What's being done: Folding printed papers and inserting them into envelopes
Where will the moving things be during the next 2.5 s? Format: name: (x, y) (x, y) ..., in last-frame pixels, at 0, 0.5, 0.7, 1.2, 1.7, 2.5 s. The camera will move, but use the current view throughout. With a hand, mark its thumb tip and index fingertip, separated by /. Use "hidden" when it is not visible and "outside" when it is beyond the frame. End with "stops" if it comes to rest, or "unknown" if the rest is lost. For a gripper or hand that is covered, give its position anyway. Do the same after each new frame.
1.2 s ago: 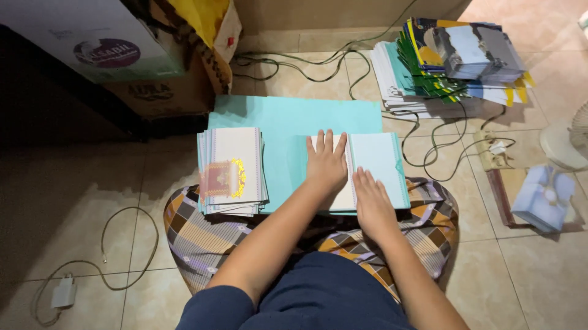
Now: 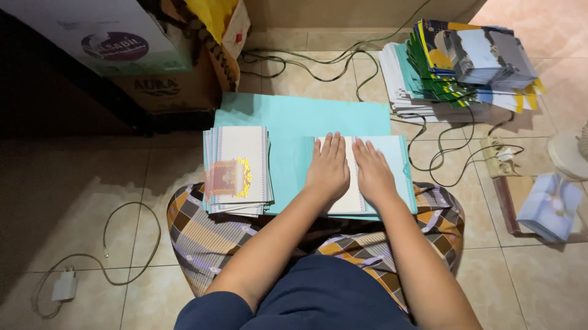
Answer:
cream printed paper with patterned border: (341, 176) (341, 176) (342, 176) (341, 172) (340, 171) (316, 181)
light teal envelope sheet: (385, 172) (385, 172) (385, 172) (385, 173) (379, 170) (372, 175)
left hand: (345, 161)/(342, 141) (338, 157)/(334, 132) (335, 157)/(330, 133) (345, 165)/(354, 145) (316, 159)/(313, 148) (334, 173)/(334, 155)
right hand: (361, 165)/(352, 145) (360, 218)/(364, 201) (358, 211)/(370, 199) (361, 200)/(359, 202) (371, 187)/(384, 168) (346, 182)/(335, 163)

